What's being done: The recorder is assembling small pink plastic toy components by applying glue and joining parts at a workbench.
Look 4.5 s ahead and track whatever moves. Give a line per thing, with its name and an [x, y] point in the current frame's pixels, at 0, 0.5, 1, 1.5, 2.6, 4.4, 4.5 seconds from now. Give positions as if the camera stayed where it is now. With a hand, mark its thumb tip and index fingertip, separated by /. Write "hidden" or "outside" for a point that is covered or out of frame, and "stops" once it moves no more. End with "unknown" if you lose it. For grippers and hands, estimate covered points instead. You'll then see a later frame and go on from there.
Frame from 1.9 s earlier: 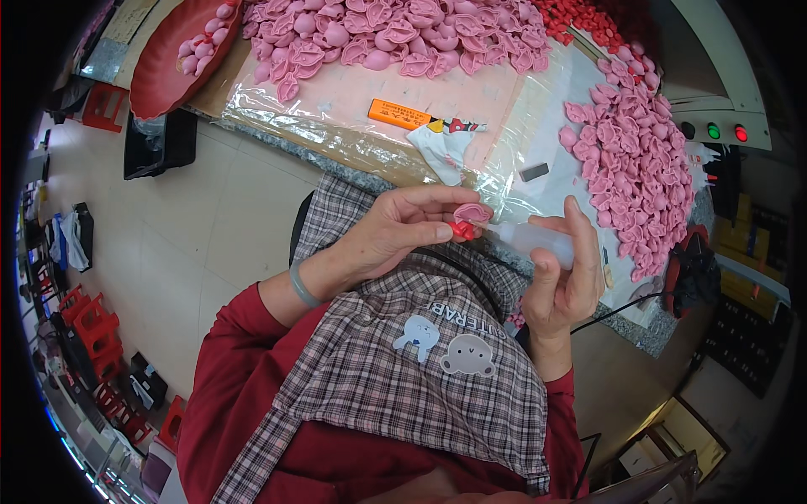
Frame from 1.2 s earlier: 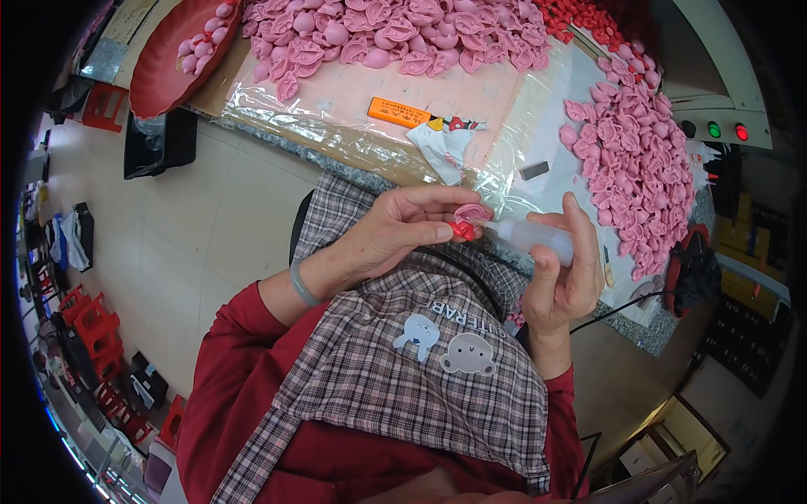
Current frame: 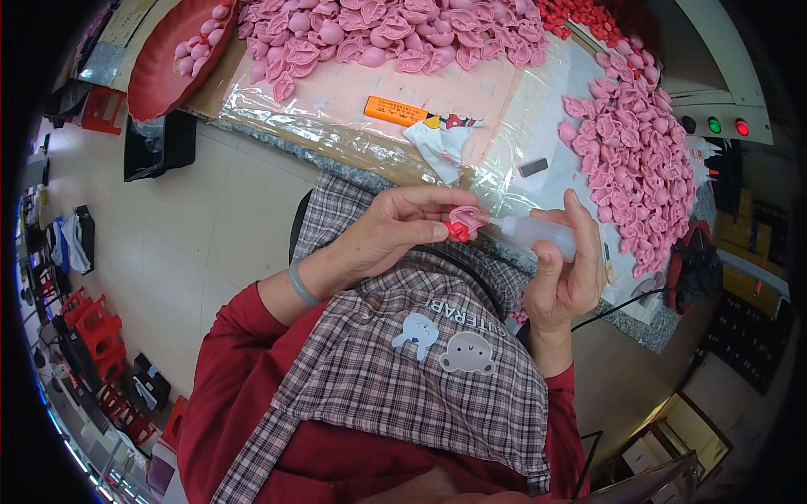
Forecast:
pink toy half with red feet: [464, 222] [462, 222] [461, 217] [459, 209] [457, 203] stops
left hand: [449, 230]/[476, 198] [446, 230]/[474, 199] [445, 226]/[468, 194] [445, 222]/[463, 186] [443, 218]/[460, 179] stops
right hand: [541, 239]/[571, 189] [542, 237]/[576, 193] [545, 247]/[576, 204] [538, 246]/[571, 205] [531, 238]/[567, 204] [531, 230]/[557, 196] [528, 230]/[554, 196]

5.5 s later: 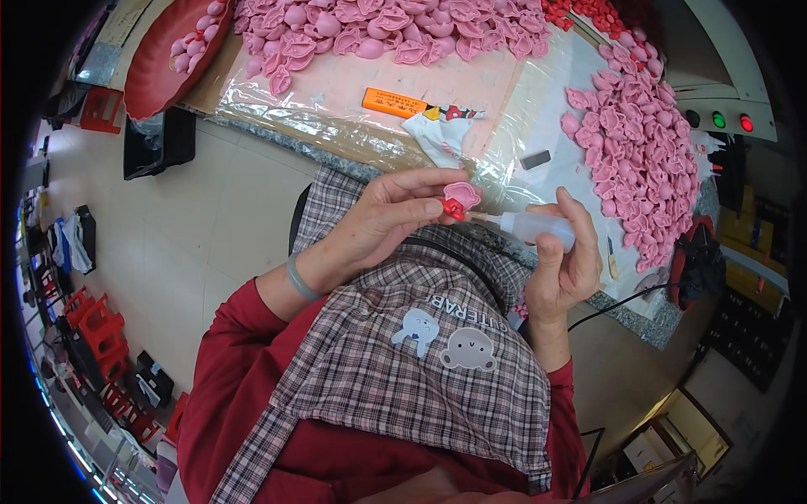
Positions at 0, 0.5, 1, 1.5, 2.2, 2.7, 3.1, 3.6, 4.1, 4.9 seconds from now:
pink toy half with red feet: [460, 199] [460, 200] [455, 193] [457, 194] [454, 194] [451, 195] [449, 194] [449, 195] [443, 197] [444, 212]
left hand: [440, 204]/[464, 175] [442, 204]/[464, 176] [434, 195]/[460, 167] [434, 197]/[461, 167] [432, 195]/[458, 166] [429, 194]/[457, 167] [427, 194]/[457, 168] [425, 189]/[456, 169] [419, 178]/[455, 173] [428, 182]/[461, 194]
right hand: [545, 232]/[564, 187] [534, 234]/[554, 191] [566, 230]/[578, 191] [561, 223]/[568, 187] stops

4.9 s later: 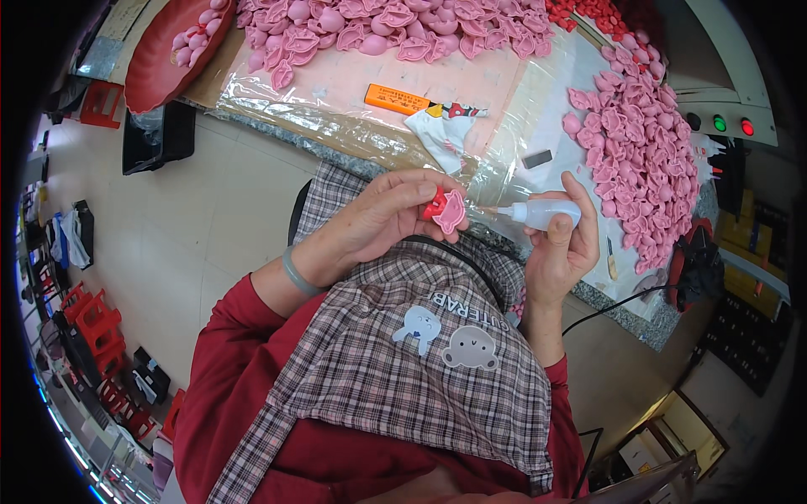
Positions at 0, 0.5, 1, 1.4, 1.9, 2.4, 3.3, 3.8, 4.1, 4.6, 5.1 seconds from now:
translucent glue bottle: hidden hidden [544, 212] [546, 208] [533, 213] [531, 211] [534, 209] [552, 157] [530, 116] stops
pink domed toy half: hidden hidden hidden hidden hidden hidden hidden hidden hidden [596, 177] [560, 182]
left hand: [430, 179]/[463, 191] [429, 178]/[456, 201] [432, 186]/[456, 211] [433, 184]/[458, 203] [434, 192]/[460, 192] [435, 193]/[461, 194] [436, 190]/[461, 191] [432, 192]/[462, 191] [425, 194]/[452, 192] [439, 197]/[463, 194] [443, 201]/[471, 195]

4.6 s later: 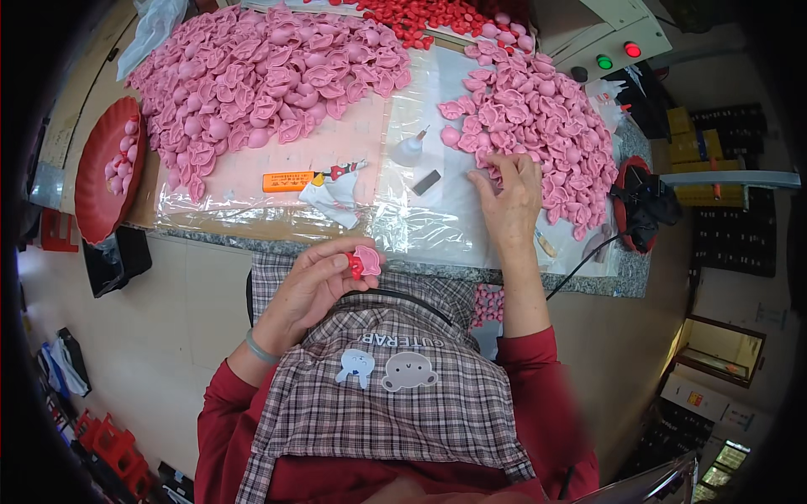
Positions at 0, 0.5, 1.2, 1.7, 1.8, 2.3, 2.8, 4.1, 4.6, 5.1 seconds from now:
pink toy half with red feet: [364, 262] [368, 263] [370, 260] [370, 260] [370, 259] [378, 267] [380, 269] [367, 255] [371, 259] [372, 262]
pink domed toy half: [494, 174] [463, 192] [468, 206] [461, 213] [431, 239] [394, 262] [391, 264] [378, 253] stops
left hand: [345, 253]/[370, 241] [348, 255]/[376, 239] [352, 263]/[376, 237] [354, 267]/[375, 237] [355, 267]/[376, 236] [367, 275]/[381, 243] [370, 279]/[379, 245] [350, 254]/[367, 233] [359, 263]/[365, 233] [360, 268]/[358, 246]
right hand: [484, 173]/[493, 160] [475, 193]/[475, 190] [472, 211]/[473, 194] [463, 223]/[463, 201] [436, 251]/[434, 223] [400, 272]/[397, 249] [399, 272]/[393, 253] [388, 264]/[372, 237] [389, 262]/[376, 239] [387, 267]/[380, 245]

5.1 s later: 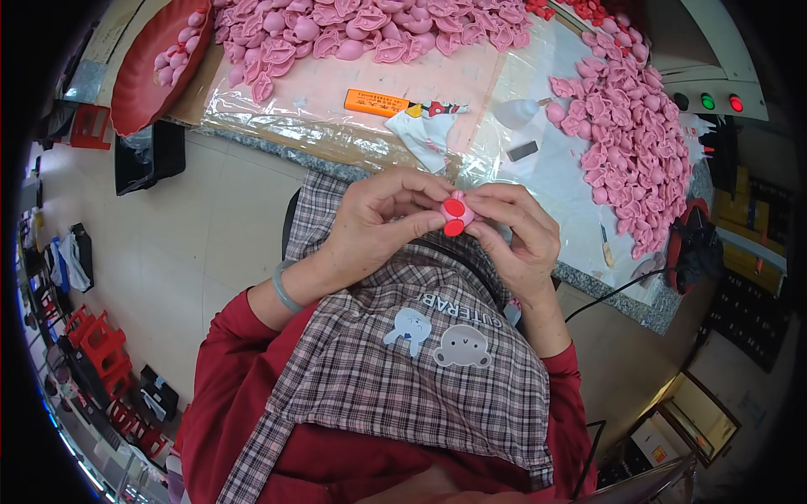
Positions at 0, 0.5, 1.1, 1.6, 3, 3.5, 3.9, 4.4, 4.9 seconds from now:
pink toy half with red feet: [454, 215] [451, 222] [447, 210] [444, 213] [442, 267] [439, 249] [443, 237] [441, 243] [435, 221]
pink domed toy half: [465, 214] [464, 223] [458, 216] [454, 219] [451, 262] [448, 248] [452, 238] [447, 241] [443, 228]
left hand: [439, 219]/[442, 195] [437, 229]/[452, 203] [435, 220]/[444, 196] [432, 227]/[439, 205] [430, 274]/[440, 249] [427, 257]/[432, 234] [425, 247]/[435, 233] [423, 252]/[435, 241] [419, 233]/[426, 220]
right hand: [465, 225]/[469, 200] [461, 236]/[465, 209] [459, 226]/[465, 200] [454, 229]/[459, 208] [450, 271]/[451, 260] [446, 259]/[452, 240] [447, 251]/[457, 226] [447, 253]/[452, 240] [444, 234]/[451, 217]

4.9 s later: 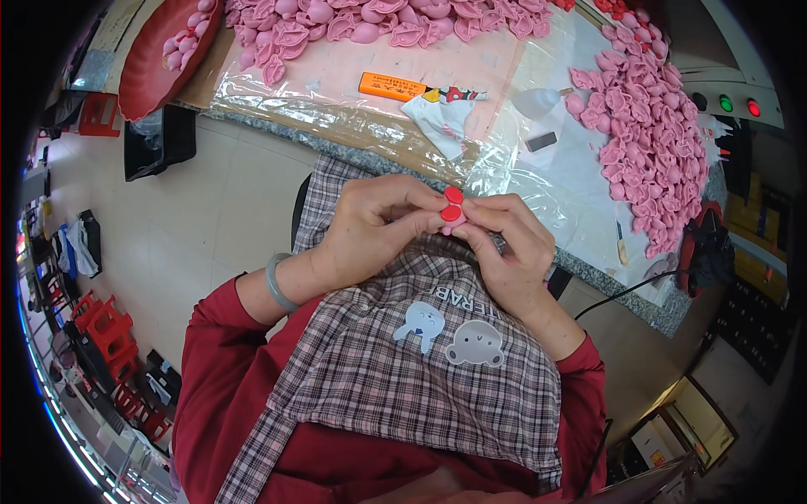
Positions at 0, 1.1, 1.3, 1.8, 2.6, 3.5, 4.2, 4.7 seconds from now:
left hand: [434, 221]/[442, 208] [440, 215]/[445, 191] [440, 220]/[447, 192] [445, 223]/[448, 203] stops

